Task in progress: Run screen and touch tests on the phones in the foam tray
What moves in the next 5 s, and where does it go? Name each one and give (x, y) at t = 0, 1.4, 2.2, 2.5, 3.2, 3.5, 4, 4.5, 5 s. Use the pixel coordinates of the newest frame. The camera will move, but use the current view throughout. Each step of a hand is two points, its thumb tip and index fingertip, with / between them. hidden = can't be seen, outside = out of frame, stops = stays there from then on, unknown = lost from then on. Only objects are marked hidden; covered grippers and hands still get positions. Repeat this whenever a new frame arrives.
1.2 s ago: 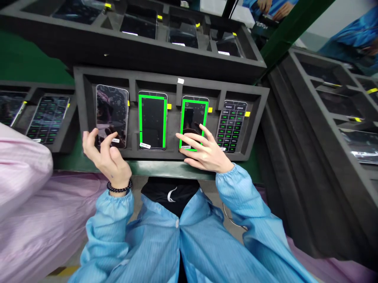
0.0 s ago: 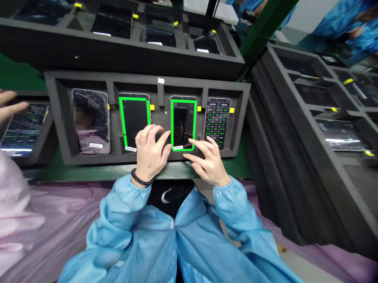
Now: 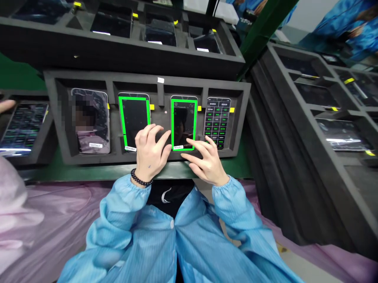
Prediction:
left hand: (170, 144)/(171, 132) (59, 133)/(59, 120) (60, 133)/(61, 119) (80, 136)/(84, 121) (120, 142)/(129, 131) (87, 144)/(111, 127) (70, 143)/(97, 128) stops
right hand: (190, 162)/(183, 156) (139, 156)/(143, 155) (149, 154)/(150, 153) (157, 143)/(152, 140) (155, 154)/(152, 153) (153, 155)/(150, 152) (133, 156)/(129, 148) (131, 158)/(127, 151) (129, 143)/(124, 133)

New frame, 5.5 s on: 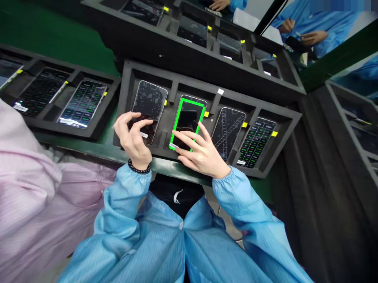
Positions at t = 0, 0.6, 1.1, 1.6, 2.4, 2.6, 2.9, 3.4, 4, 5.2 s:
left hand: (134, 133)/(151, 123) (136, 133)/(153, 123) (178, 124)/(184, 109) (166, 131)/(173, 117) (161, 133)/(163, 121) (160, 133)/(163, 121) (160, 133)/(163, 122) (159, 133)/(163, 123) stops
right hand: (180, 155)/(179, 152) (200, 153)/(196, 152) (204, 119)/(202, 108) (258, 136)/(250, 126) (235, 142)/(230, 133) (221, 156)/(216, 150) (220, 159)/(212, 156) (227, 127)/(223, 117) (235, 166)/(226, 166) (185, 145)/(182, 134)

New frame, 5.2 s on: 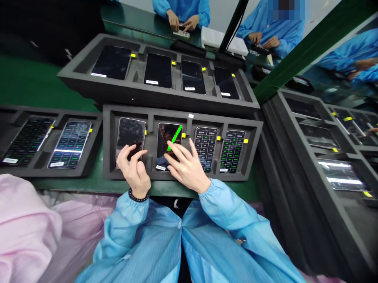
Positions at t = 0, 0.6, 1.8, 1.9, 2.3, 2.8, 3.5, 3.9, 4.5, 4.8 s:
left hand: (139, 163)/(146, 151) (139, 162)/(146, 151) (157, 146)/(155, 133) (167, 138)/(162, 120) (180, 135)/(167, 109) (154, 177)/(157, 164) (158, 186)/(156, 169) stops
right hand: (168, 166)/(164, 156) (160, 139)/(157, 128) (222, 154)/(212, 150) (222, 152)/(214, 146) (220, 151)/(216, 141) (210, 180)/(203, 174) (199, 179)/(193, 168) (199, 178)/(194, 168) stops

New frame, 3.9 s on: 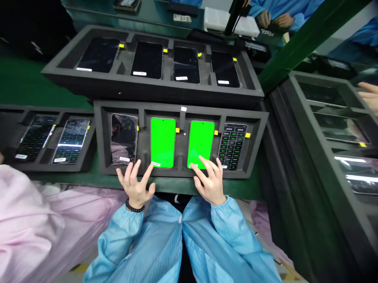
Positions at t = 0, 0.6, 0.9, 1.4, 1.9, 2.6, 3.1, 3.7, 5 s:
smartphone with protective film: (162, 142) (162, 142) (162, 142) (162, 142) (164, 147) (205, 195) (209, 216) (210, 203) (229, 223)
left hand: (155, 183)/(154, 165) (153, 184)/(148, 165) (153, 184)/(152, 165) (146, 163)/(141, 145) (164, 146)/(156, 133) (193, 186)/(189, 168) (197, 207)/(193, 177) (191, 193)/(192, 173) (214, 197)/(217, 188)
right hand: (195, 174)/(189, 164) (197, 175)/(192, 162) (198, 175)/(191, 163) (210, 168)/(209, 152) (226, 164)/(227, 150) (219, 192)/(224, 202) outside/(234, 249) (233, 268)/(230, 245) (255, 166)/(225, 171)

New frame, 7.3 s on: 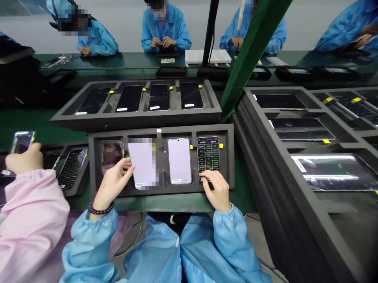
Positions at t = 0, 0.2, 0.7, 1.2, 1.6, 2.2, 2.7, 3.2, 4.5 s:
smartphone with protective film: (180, 160) (180, 160) (180, 160) (180, 164) (193, 206) (171, 213) (166, 228) (166, 237) (181, 232)
left hand: (135, 165)/(134, 161) (135, 161)/(132, 153) (182, 142)/(177, 143) (177, 162)/(175, 154) (187, 189)/(187, 177) (160, 198)/(164, 180) (151, 213)/(158, 184) (151, 219)/(159, 191) (175, 211)/(191, 187)
right hand: (205, 177)/(198, 176) (205, 177)/(199, 176) (204, 180)/(198, 180) (206, 181)/(198, 183) (216, 180)/(217, 189) (186, 190)/(196, 205) (171, 278)/(184, 255) outside/(188, 278) (201, 157)/(176, 179)

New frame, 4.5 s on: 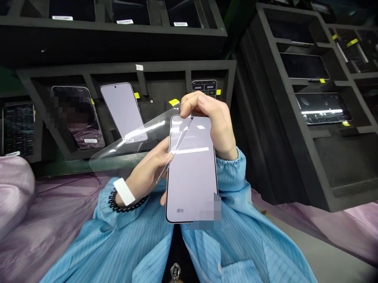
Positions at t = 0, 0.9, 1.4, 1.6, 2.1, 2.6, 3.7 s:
smartphone with protective film: (191, 168) (168, 92) (173, 113) stops
left hand: (183, 151)/(192, 133) (164, 100)/(162, 97) (164, 111)/(164, 104) (116, 113)/(121, 96) (131, 160)/(129, 141) (129, 156)/(130, 139) (128, 156)/(124, 137)
right hand: (217, 79)/(178, 121) (251, 118)/(242, 118) (223, 124)/(216, 128) (215, 127)/(207, 130) (177, 148)/(167, 138) (173, 148)/(167, 135) (174, 147)/(167, 134)

